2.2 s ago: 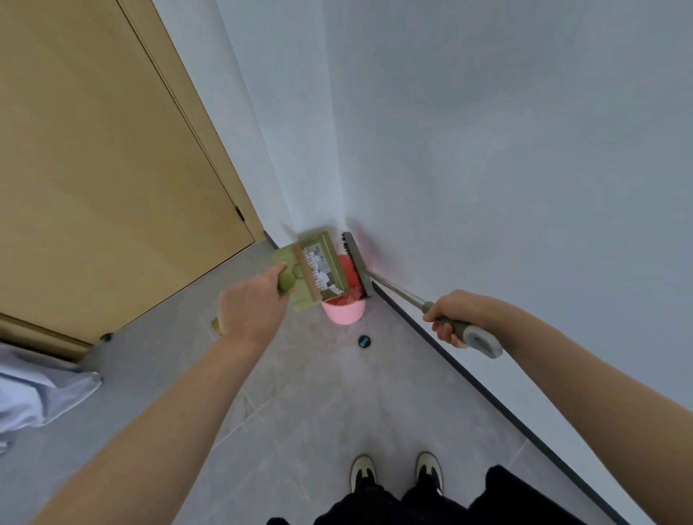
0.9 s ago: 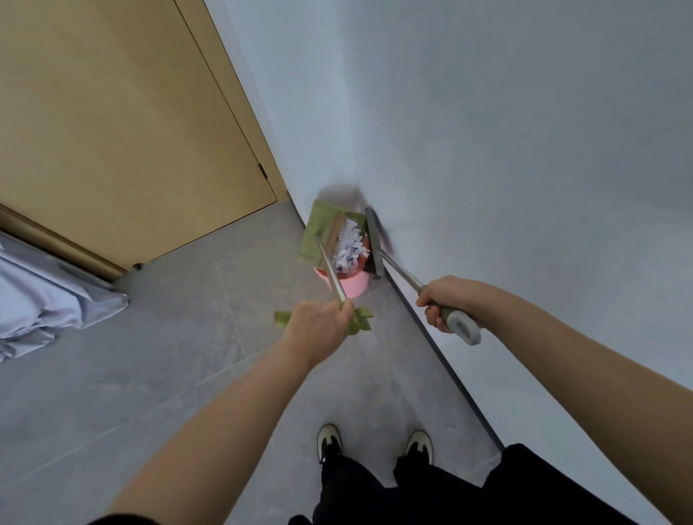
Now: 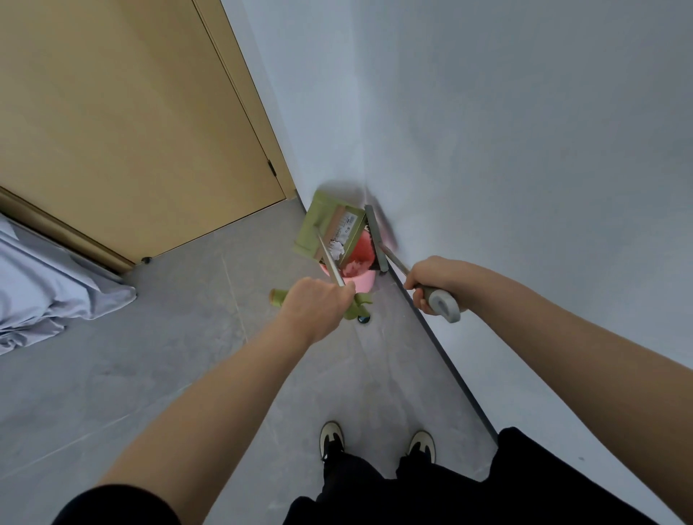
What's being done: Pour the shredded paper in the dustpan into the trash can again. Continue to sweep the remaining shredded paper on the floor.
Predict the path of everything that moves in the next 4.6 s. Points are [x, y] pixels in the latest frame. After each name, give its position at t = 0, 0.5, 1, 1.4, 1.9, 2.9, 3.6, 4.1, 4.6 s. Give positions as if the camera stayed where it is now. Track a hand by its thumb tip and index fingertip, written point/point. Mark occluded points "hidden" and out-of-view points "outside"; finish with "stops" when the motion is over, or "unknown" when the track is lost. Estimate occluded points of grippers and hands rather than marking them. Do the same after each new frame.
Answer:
green long-handled dustpan: [328, 229] [332, 222] [335, 236] [327, 227] [319, 259] [110, 501] outside outside outside
grey broom: [401, 266] [403, 265] [395, 266] [395, 264] [394, 276] [161, 438] outside outside outside
left hand: [334, 294]/[341, 285] [339, 309]/[348, 298] [354, 321]/[362, 308] [334, 305]/[344, 295] [324, 305]/[329, 275] [47, 521]/[50, 512] outside outside outside
right hand: [415, 288]/[412, 284] [416, 285]/[418, 281] [402, 282]/[401, 282] [405, 282]/[407, 279] [406, 289]/[408, 283] [203, 461]/[190, 489] outside outside outside

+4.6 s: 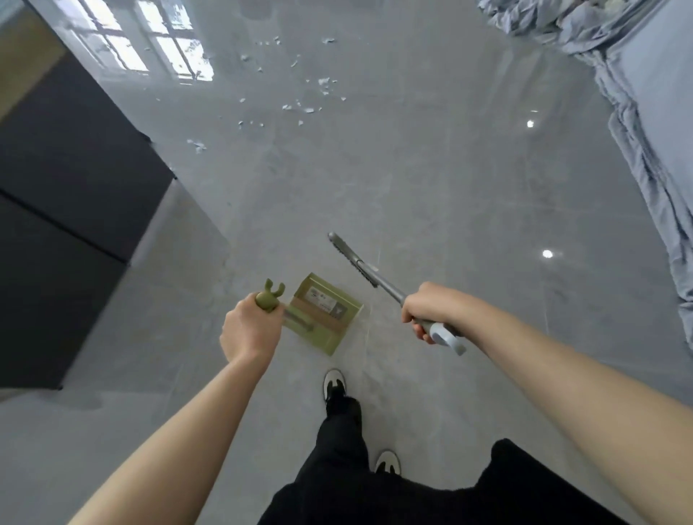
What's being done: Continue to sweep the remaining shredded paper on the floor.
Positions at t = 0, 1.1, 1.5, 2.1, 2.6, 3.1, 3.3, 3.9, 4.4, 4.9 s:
green long-handled dustpan: [318, 314] [234, 134] [229, 83] [205, 40] [204, 20] [200, 9] [193, 10] [177, 11] [184, 5] [186, 0]
grey broom: [391, 289] [284, 99] [273, 50] [244, 16] outside outside outside [194, 3] outside outside
left hand: [275, 303]/[269, 305] [203, 122]/[201, 129] [196, 73]/[192, 79] [180, 31]/[177, 37] [181, 12]/[177, 18] [181, 5]/[175, 12] [173, 6]/[169, 13] [162, 12]/[159, 16] [169, 7]/[167, 11] [171, 2]/[170, 7]
right hand: [412, 317]/[412, 317] [303, 109]/[303, 106] [291, 59]/[290, 56] [257, 20]/[256, 18] [252, 1]/outside outside outside [202, 4]/[203, 0] outside outside

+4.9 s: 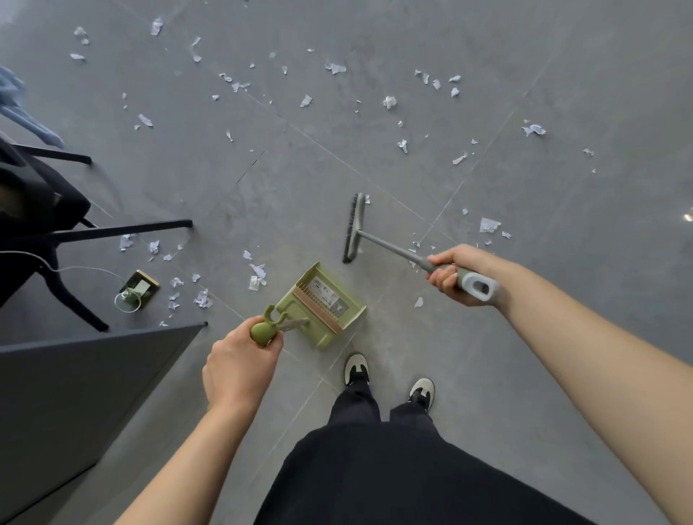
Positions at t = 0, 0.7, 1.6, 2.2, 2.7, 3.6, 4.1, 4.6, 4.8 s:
green long-handled dustpan: [319, 307] [328, 303] [444, 323] [526, 294] [571, 255] [552, 182] [559, 173] [553, 174] [550, 176]
grey broom: [400, 251] [447, 269] [567, 348] [653, 297] outside [676, 204] [643, 197] [618, 212] [623, 214]
left hand: [279, 328]/[271, 322] [290, 319]/[282, 316] [400, 332]/[382, 327] [486, 301]/[466, 293] [528, 256]/[508, 248] [519, 168]/[507, 172] [520, 157]/[514, 160] [518, 159]/[514, 164] [516, 165]/[506, 171]
right hand: [427, 264]/[431, 269] [467, 282]/[472, 288] [611, 382]/[621, 382] [678, 338]/[688, 338] outside [677, 229]/[687, 226] [654, 233]/[657, 229] [662, 251]/[664, 249] [668, 253]/[667, 252]

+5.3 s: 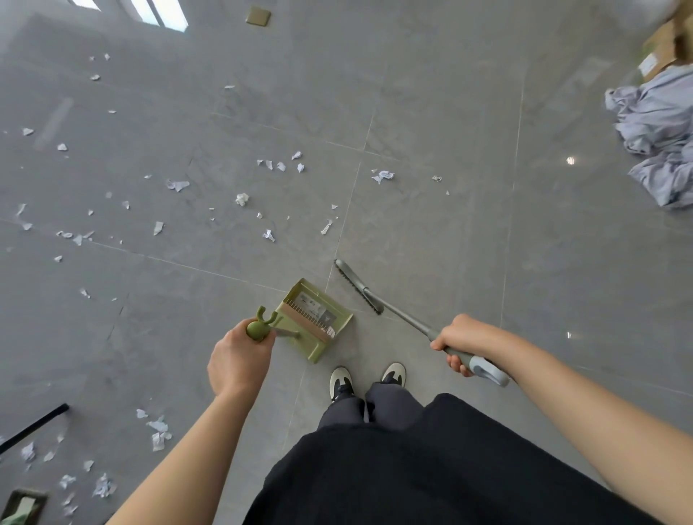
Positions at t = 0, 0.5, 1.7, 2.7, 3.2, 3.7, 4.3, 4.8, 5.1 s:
green long-handled dustpan: [310, 320] [312, 278] [358, 151] [365, 113] [352, 117] [315, 137] [262, 171] [241, 192] [242, 195]
grey broom: [407, 318] [410, 257] [434, 121] [483, 106] [401, 93] [380, 84] [309, 90] [279, 115] [286, 123]
left hand: [268, 325]/[264, 329] [268, 285]/[262, 290] [319, 161]/[308, 165] [330, 121]/[319, 126] [321, 134]/[310, 141] [284, 164]/[274, 170] [239, 211]/[229, 217] [220, 230]/[212, 238] [216, 230]/[207, 237]
right hand: [439, 350]/[445, 347] [438, 280]/[440, 277] [456, 133]/[460, 127] [493, 118]/[492, 111] [413, 106]/[410, 102] [391, 98]/[388, 94] [323, 103]/[319, 101] [311, 122]/[314, 123] [323, 119]/[324, 121]

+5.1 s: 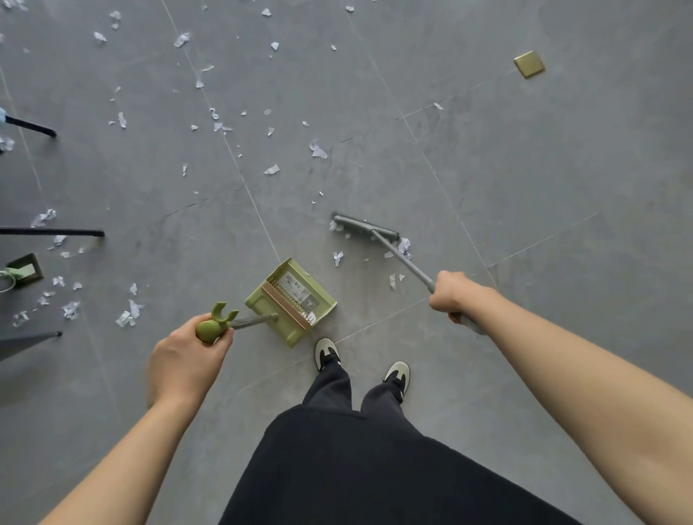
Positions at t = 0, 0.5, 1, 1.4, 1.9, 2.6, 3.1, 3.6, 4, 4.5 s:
green long-handled dustpan: [289, 303] [287, 307] [278, 310] [265, 317] [252, 315] [253, 294] [275, 217] [303, 119] [311, 71] [295, 62]
grey broom: [405, 261] [439, 264] [406, 297] [372, 282] [352, 287] [332, 295] [392, 197] [455, 81] [468, 28] [436, 33]
left hand: [228, 325]/[218, 319] [225, 321]/[217, 320] [218, 323]/[210, 320] [205, 326]/[197, 331] [191, 329]/[185, 331] [199, 306]/[193, 307] [215, 235]/[206, 236] [244, 135]/[231, 146] [257, 83]/[244, 99] [241, 82]/[228, 97]
right hand: [440, 297]/[440, 296] [473, 303]/[471, 307] [422, 329]/[424, 322] [391, 304]/[392, 300] [378, 320]/[379, 320] [365, 320]/[367, 321] [403, 225]/[402, 225] [463, 104]/[460, 101] [467, 56]/[466, 52] [442, 57]/[440, 54]

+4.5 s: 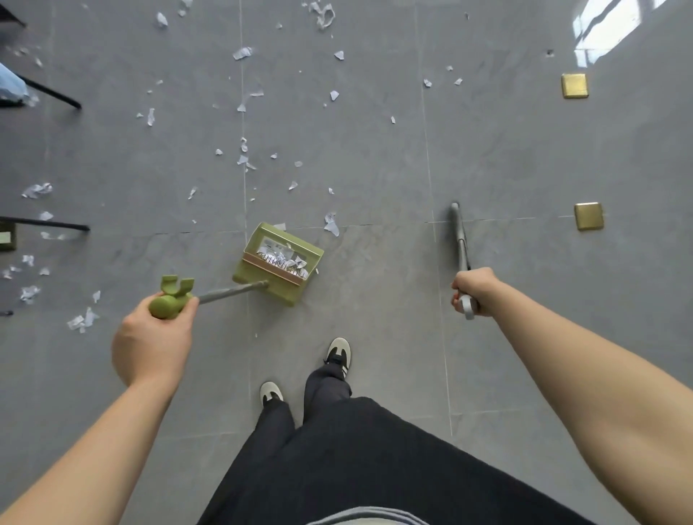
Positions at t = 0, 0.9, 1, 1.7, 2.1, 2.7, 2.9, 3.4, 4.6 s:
green long-handled dustpan: [277, 264] [98, 386] [77, 402] outside outside outside outside outside outside
grey broom: [463, 259] [238, 334] [228, 351] [118, 412] [87, 418] [131, 302] [127, 267] [56, 319] outside
left hand: [192, 296]/[175, 301] [3, 451]/outside outside outside outside outside outside outside outside
right hand: [459, 289]/[458, 284] [259, 362]/[254, 363] [243, 381]/[239, 383] [133, 434]/[136, 430] [123, 429]/[120, 428] [164, 301]/[161, 301] [159, 266]/[153, 267] [91, 302]/[88, 301] [9, 273]/[8, 272]

